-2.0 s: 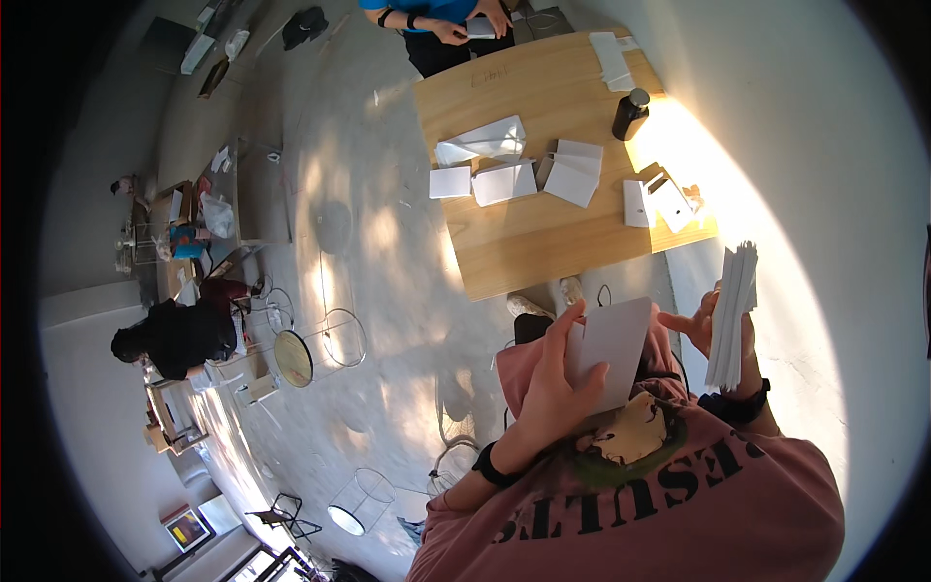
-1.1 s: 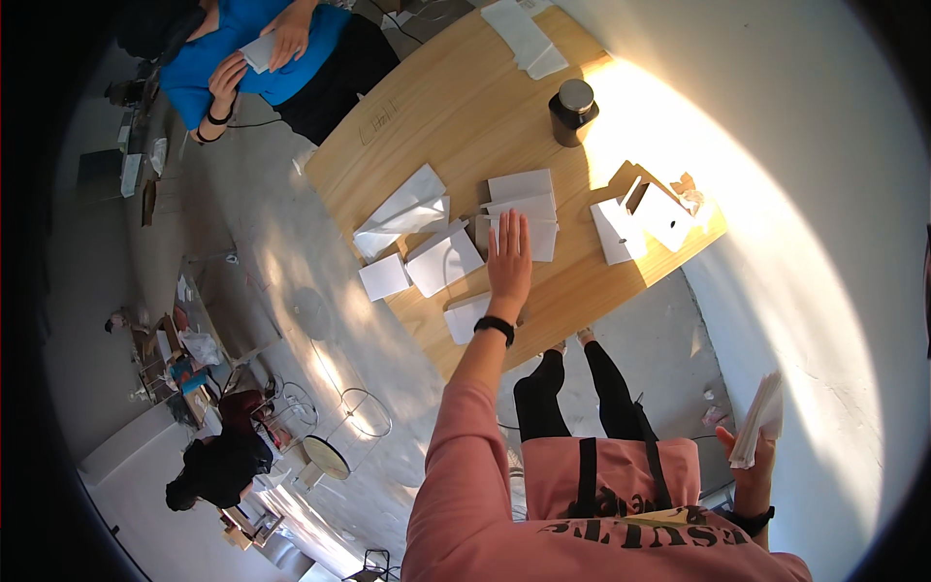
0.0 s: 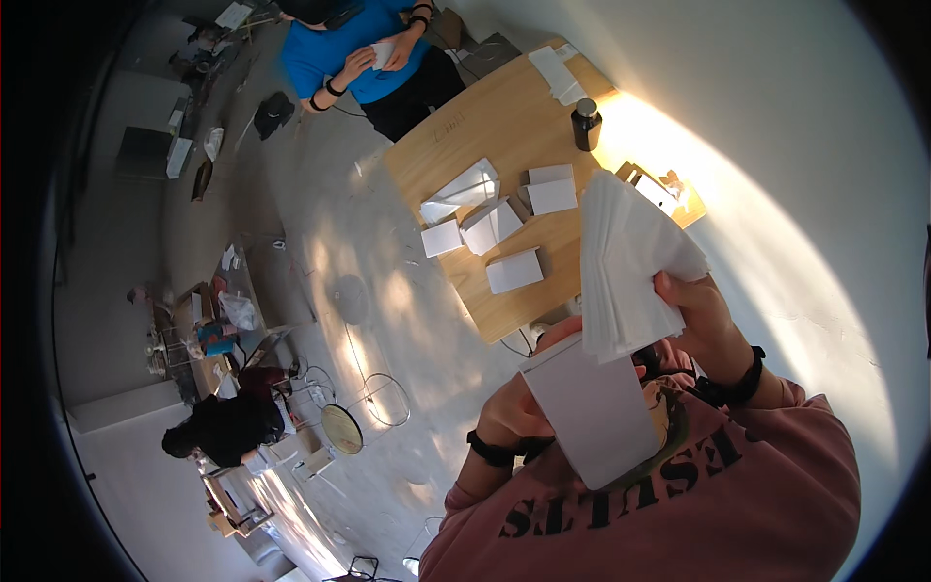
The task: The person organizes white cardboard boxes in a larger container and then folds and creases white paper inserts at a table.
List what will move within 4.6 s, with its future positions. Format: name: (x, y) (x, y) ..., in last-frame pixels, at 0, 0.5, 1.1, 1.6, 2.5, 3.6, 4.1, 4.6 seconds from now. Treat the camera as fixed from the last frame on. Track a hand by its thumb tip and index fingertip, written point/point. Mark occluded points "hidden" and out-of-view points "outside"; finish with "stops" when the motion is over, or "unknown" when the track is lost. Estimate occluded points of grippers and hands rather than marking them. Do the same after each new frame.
white cardboard box: (594, 412) (590, 448) (464, 371) (431, 372) (420, 447) (452, 476) (411, 476) (411, 476)
stack of white paper inserts: (633, 266) (619, 286) (579, 320) (520, 328) (514, 347) (567, 329) (561, 417) (552, 398)
left hand: (547, 433)/(586, 315) (578, 406)/(585, 361) (447, 367)/(452, 331) (419, 381)/(420, 354) (391, 408)/(396, 398) (406, 398)/(417, 386) (337, 440)/(335, 446) (335, 455)/(340, 452)
right hand: (660, 275)/(629, 243) (649, 293)/(616, 261) (619, 315)/(607, 297) (559, 329)/(553, 315) (548, 325)/(540, 306) (598, 321)/(579, 300) (584, 393)/(561, 385) (574, 381)/(555, 371)

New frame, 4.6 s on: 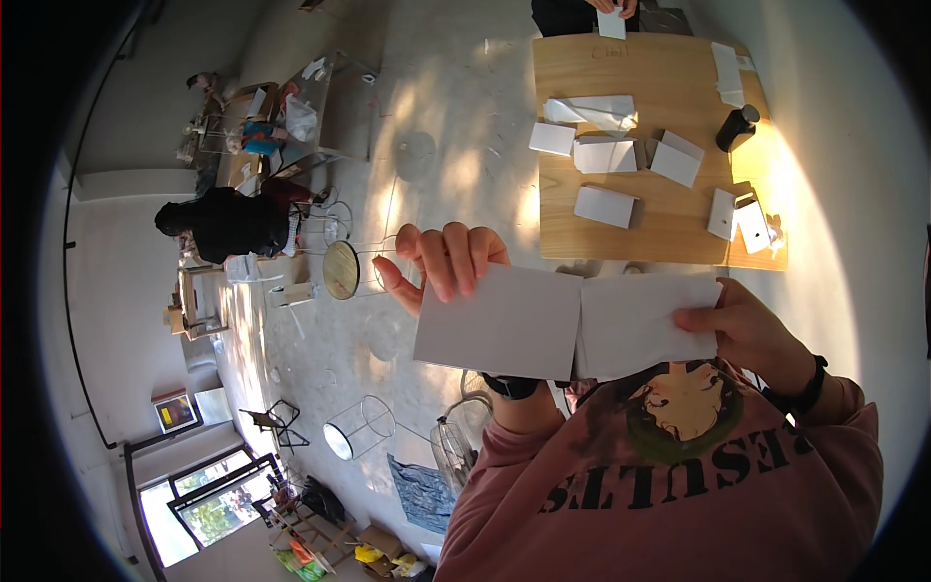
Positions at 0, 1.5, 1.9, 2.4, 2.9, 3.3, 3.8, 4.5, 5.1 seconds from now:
white cardboard box: (499, 322) (453, 371) (448, 466) (478, 447) (460, 454) (458, 462) (461, 466) (456, 534) (464, 503)
stack of white paper inserts: (647, 323) (573, 358) (558, 443) (559, 450) (553, 465) (560, 470) (576, 464) (573, 480) (578, 456)
left hand: (377, 262)/(401, 254) (419, 431)/(415, 342) (425, 515)/(409, 438) (488, 455)/(491, 426) (501, 460)/(480, 447) (503, 466)/(484, 460) (522, 488)/(486, 470) (469, 572)/(430, 478) (464, 531)/(449, 456)
right hand: (683, 316)/(661, 298) (601, 358)/(585, 342) (578, 447)/(569, 430) (582, 458)/(578, 443) (570, 474)/(563, 453) (578, 484)/(569, 462) (590, 471)/(590, 464) (585, 479)/(565, 456) (601, 454)/(581, 439)

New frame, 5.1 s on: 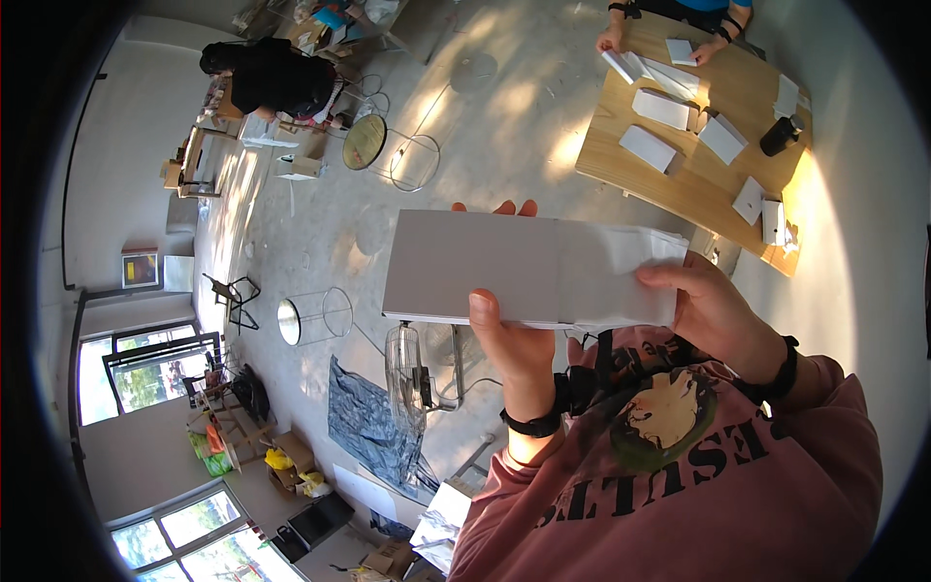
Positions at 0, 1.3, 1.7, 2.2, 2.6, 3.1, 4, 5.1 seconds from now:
white cardboard box: (473, 268) (532, 278) (530, 305) (534, 295) (514, 307) (522, 320) (510, 330) (481, 276)
stack of white paper inserts: (618, 274) (621, 233) (616, 213) (616, 295) (592, 280) (599, 277) (631, 291) (660, 262)
left hand: (466, 291)/(472, 209) (517, 292)/(547, 256) (510, 326)/(564, 271) (518, 324)/(535, 258) (493, 349)/(513, 270) (518, 360)/(513, 284) (483, 359)/(523, 297) (490, 302)/(482, 233)
right hand: (650, 269)/(624, 254) (666, 230)/(651, 213) (652, 237)/(644, 203) (636, 308)/(614, 294) (664, 262)/(642, 223) (632, 271)/(611, 258) (670, 276)/(647, 257) (703, 273)/(682, 236)

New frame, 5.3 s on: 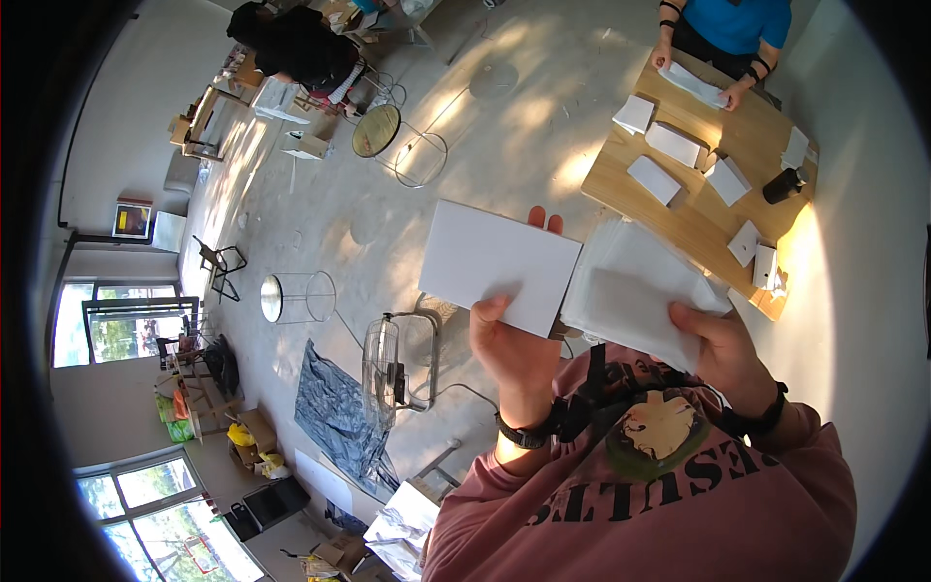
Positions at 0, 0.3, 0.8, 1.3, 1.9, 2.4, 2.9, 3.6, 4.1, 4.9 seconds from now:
white cardboard box: (499, 268) (491, 260) (485, 268) (483, 283) (503, 258) (511, 274) (574, 349) (640, 412) (633, 430) (635, 422)
stack of white paper inserts: (640, 292) (636, 292) (630, 312) (644, 308) (647, 297) (659, 298) (708, 312) (701, 372) (675, 384) (662, 391)
left hand: (501, 300)/(503, 221) (490, 298)/(488, 213) (438, 309)/(471, 213) (420, 350)/(459, 225) (456, 297)/(500, 205) (492, 303)/(507, 260) (532, 380)/(535, 341) (637, 411)/(626, 337) (620, 415)/(617, 351) (623, 410)/(636, 365)
right hand: (679, 307)/(659, 280) (665, 307)/(654, 284) (660, 332)/(642, 297) (669, 309)/(654, 286) (672, 301)/(655, 277) (687, 300)/(667, 269) (738, 304)/(709, 277) (750, 354)/(708, 360) (747, 348)/(690, 361) (734, 351)/(711, 350)

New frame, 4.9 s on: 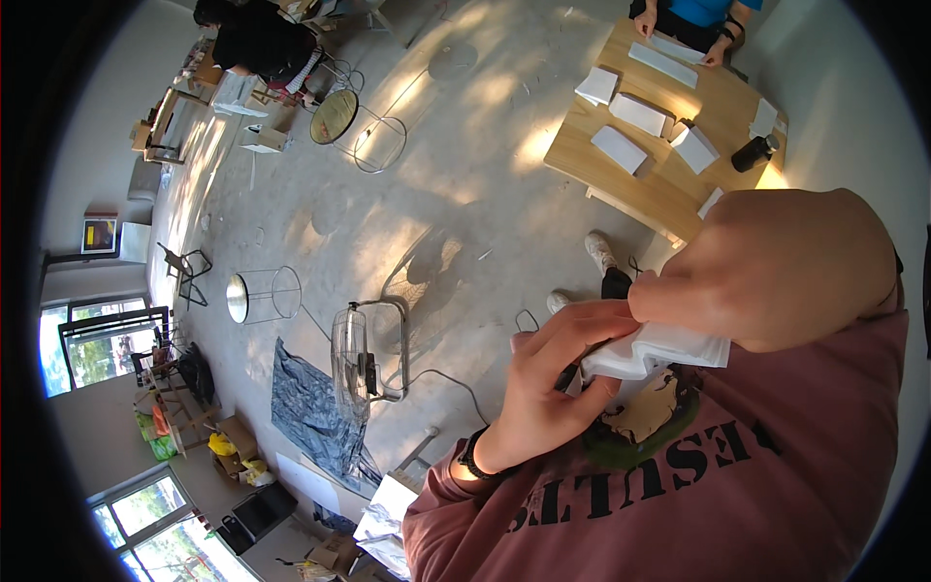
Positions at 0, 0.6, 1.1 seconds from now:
white cardboard box: (626, 388) (599, 364) (605, 362)
stack of white paper inserts: (655, 351) (619, 288) (617, 286)
left hand: (611, 376)/(623, 323) (599, 306)/(591, 279) (615, 312)/(611, 301)
right hand: (730, 301)/(706, 300) (647, 252)/(624, 249) (647, 248)/(618, 249)

